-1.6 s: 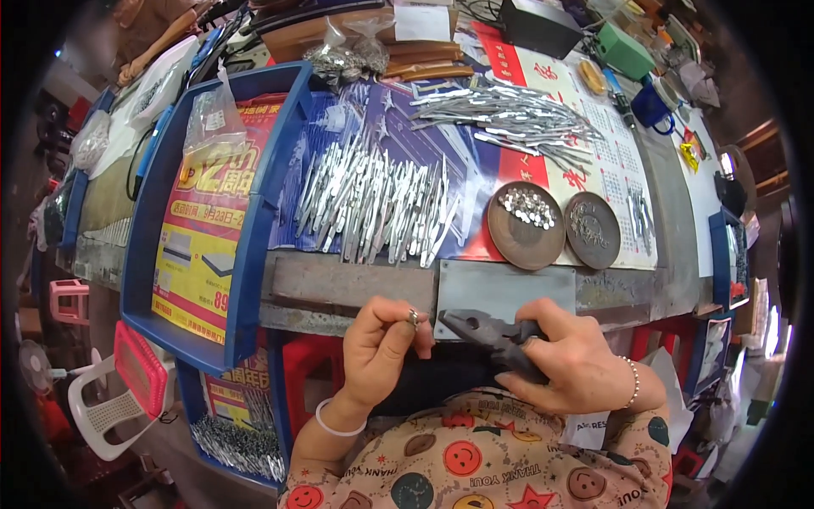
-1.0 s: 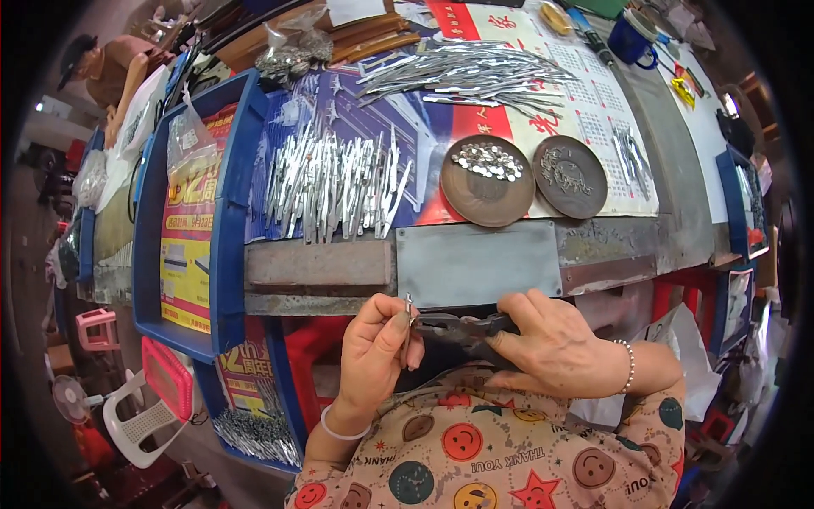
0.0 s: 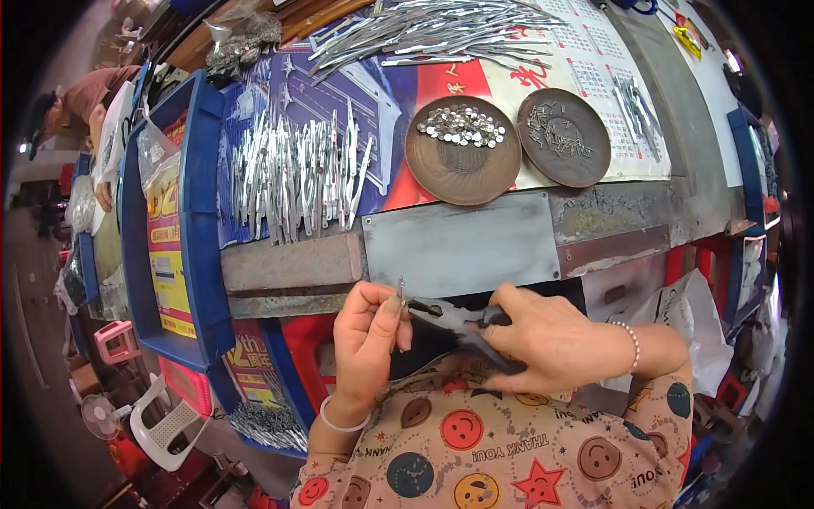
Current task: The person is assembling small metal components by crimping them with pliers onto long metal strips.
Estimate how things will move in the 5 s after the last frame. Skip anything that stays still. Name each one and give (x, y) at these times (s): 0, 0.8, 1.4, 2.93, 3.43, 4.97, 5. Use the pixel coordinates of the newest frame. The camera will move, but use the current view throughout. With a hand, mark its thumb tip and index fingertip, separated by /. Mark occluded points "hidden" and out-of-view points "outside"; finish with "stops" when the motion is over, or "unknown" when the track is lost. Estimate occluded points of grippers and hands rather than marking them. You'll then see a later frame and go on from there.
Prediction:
black-handled pliers: (466, 328) (459, 322) (462, 343) (450, 351) (433, 368) (477, 337) (477, 336)
long metal strip: (402, 295) (402, 302) (385, 319) hidden hidden hidden hidden
left hand: (393, 302)/(397, 305) (394, 309)/(397, 313) (372, 325)/(374, 325) (284, 387)/(279, 387) (274, 342)/(271, 336) (375, 184)/(375, 158) (373, 185)/(374, 160)
right hand: (500, 389)/(483, 349) (507, 349)/(506, 336) (498, 407)/(467, 379) (487, 391)/(496, 365) (472, 399)/(466, 375) (502, 377)/(495, 352) (501, 376)/(495, 352)

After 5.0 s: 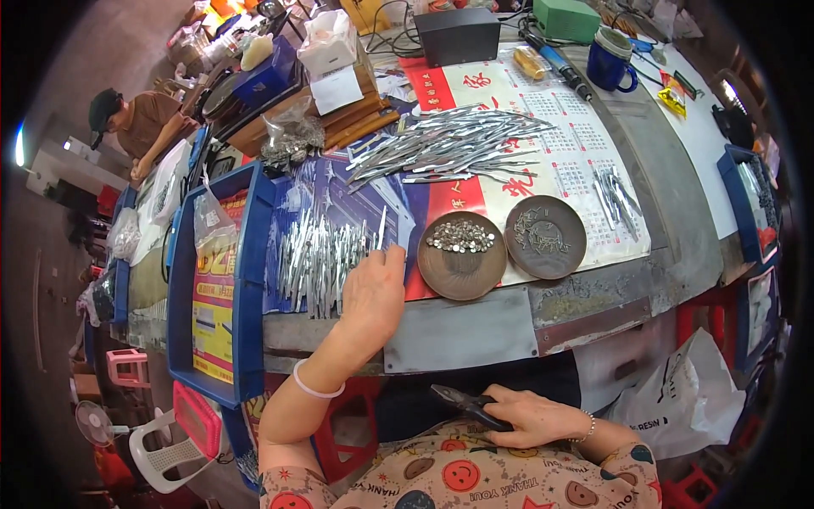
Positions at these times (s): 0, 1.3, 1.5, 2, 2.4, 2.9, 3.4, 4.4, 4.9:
black-handled pliers: (473, 406) (456, 399) (444, 382) (445, 370) (415, 366) (445, 391) (449, 398) (453, 384) (447, 395)
long metal strip: hidden (345, 338) (362, 342) (372, 351) (358, 352) (357, 360) (383, 383) (396, 375) (396, 371)
left hand: (394, 280)/(396, 260) (354, 344)/(345, 333) (365, 346)/(359, 335) (377, 353)/(370, 343) (373, 355)/(367, 346) (347, 364)/(358, 361) (372, 381)/(381, 385) (389, 370)/(395, 376) (388, 371)/(392, 377)
right hand: (491, 440)/(489, 420) (454, 441)/(450, 428) (445, 430)/(439, 416) (448, 396)/(444, 387) (445, 398)/(436, 374) (459, 424)/(465, 403) (471, 442)/(466, 407) (482, 420)/(469, 393) (477, 428)/(469, 401)

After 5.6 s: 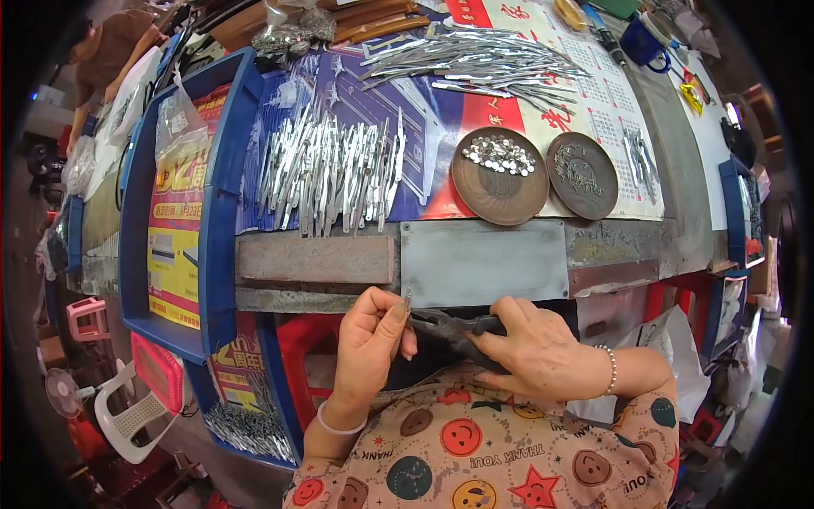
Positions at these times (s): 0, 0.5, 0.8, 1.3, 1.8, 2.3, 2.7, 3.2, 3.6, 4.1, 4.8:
black-handled pliers: (463, 332) (460, 337) (459, 350) (456, 337) (454, 336) (454, 332) (454, 329) (454, 353) (462, 344) stops
long metal strip: (408, 308) (408, 308) (401, 309) (401, 303) (397, 302) (397, 304) (401, 306) (400, 311) (391, 312) (404, 324) (407, 323)
left hand: (399, 305)/(403, 311) (399, 307)/(402, 315) (393, 307)/(395, 313) (389, 305)/(393, 308) (387, 307)/(389, 311) (388, 308)/(390, 314) (390, 310)/(393, 315) (393, 311)/(394, 313) (379, 311)/(387, 316) (391, 323)/(398, 326) (395, 321)/(399, 325)
right hand: (487, 378)/(476, 339) (489, 376)/(480, 343) (487, 410)/(459, 382) (479, 383)/(468, 345) (479, 382)/(462, 341) (484, 378)/(463, 338) (486, 375)/(467, 339) (488, 411)/(463, 380) (486, 395)/(472, 351) (489, 391)/(472, 353) (494, 385)/(475, 352)

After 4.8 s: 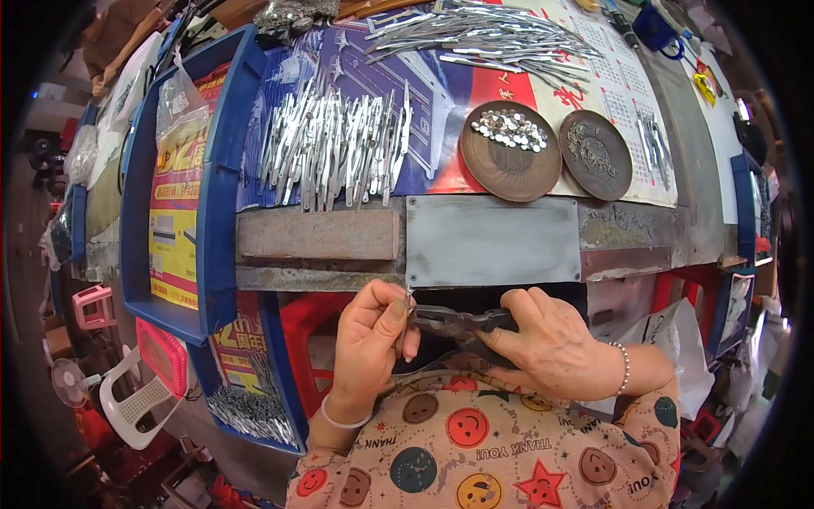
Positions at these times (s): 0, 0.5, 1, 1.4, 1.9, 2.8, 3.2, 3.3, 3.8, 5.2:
black-handled pliers: (468, 324) (468, 327) (480, 339) (504, 306) (481, 282) (475, 288) (471, 294) (477, 291) (502, 306) (523, 307)
long metal strip: (411, 303) (416, 302) (419, 298) (441, 320) (458, 351) (234, 365) hidden hidden hidden hidden
left hand: (399, 301)/(403, 305) (406, 303)/(408, 308) (410, 298)/(414, 302) (431, 341)/(440, 315) (441, 371)/(461, 348) (240, 372)/(237, 367) (256, 369)/(251, 365) (248, 365)/(245, 362) (395, 173)/(385, 160) (341, 267)/(338, 241)
right hand: (500, 370)/(482, 335) (506, 367)/(487, 337) (516, 402)/(478, 370) (509, 370)/(506, 354) (465, 356)/(468, 339) (457, 349)/(454, 337) (459, 356)/(455, 339) (465, 354)/(458, 337) (494, 354)/(491, 337) (506, 348)/(504, 332)

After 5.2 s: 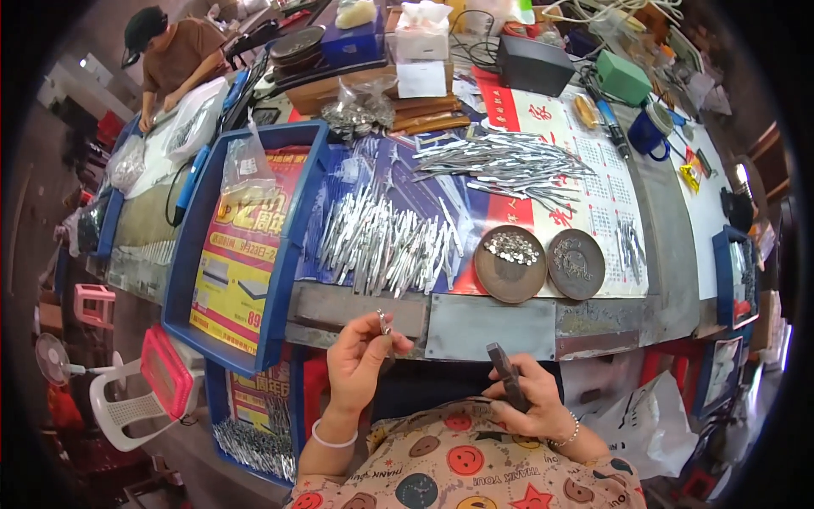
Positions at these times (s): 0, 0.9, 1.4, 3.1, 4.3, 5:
black-handled pliers: (507, 377) (467, 338) (462, 351) (468, 378) stops
long metal strip: (384, 323) (420, 328) (419, 336) (425, 349) (425, 357) (430, 358)
left hand: (386, 340)/(385, 322) (422, 331)/(420, 321) (426, 334)/(420, 326) (420, 349)/(422, 353) (419, 356)/(421, 361) (423, 360)/(426, 366)
right hand: (494, 405)/(493, 393) (469, 374)/(488, 355) (482, 378)/(485, 354) (492, 431)/(473, 414) (489, 430)/(486, 401) (499, 413)/(491, 386)

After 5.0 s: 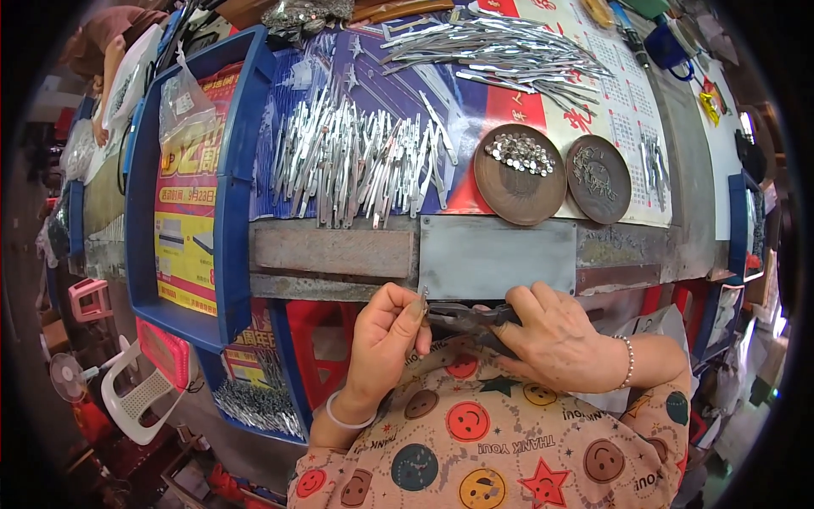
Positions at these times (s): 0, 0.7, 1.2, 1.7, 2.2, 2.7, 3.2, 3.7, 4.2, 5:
black-handled pliers: (476, 318) (470, 317) (475, 343) (478, 339) (438, 361) (442, 348) (472, 343) (481, 334) (491, 325) (505, 302)
long metal strip: (424, 300) (422, 298) (419, 308) (399, 318) (253, 362) hidden hidden hidden hidden hidden
long metal strip: (436, 121) (436, 121) (436, 121) (436, 121) (436, 121) (436, 121) (436, 121) (463, 90) (405, 223) (417, 269)
left hand: (416, 303)/(419, 310) (416, 302)/(418, 310) (414, 307)/(415, 311) (394, 335)/(395, 315) (255, 365)/(253, 363) (251, 353)/(250, 354) (437, 129)/(416, 125) (463, 100)/(444, 100) (402, 237)/(393, 215) (420, 274)/(412, 256)
right hand: (511, 361)/(501, 330) (516, 342)/(506, 322) (501, 397)/(478, 374) (500, 378)/(486, 362) (457, 402)/(465, 378) (459, 391)/(466, 368) (481, 384)/(487, 363) (494, 372)/(500, 352) (493, 360)/(501, 345) (492, 330)/(496, 300)

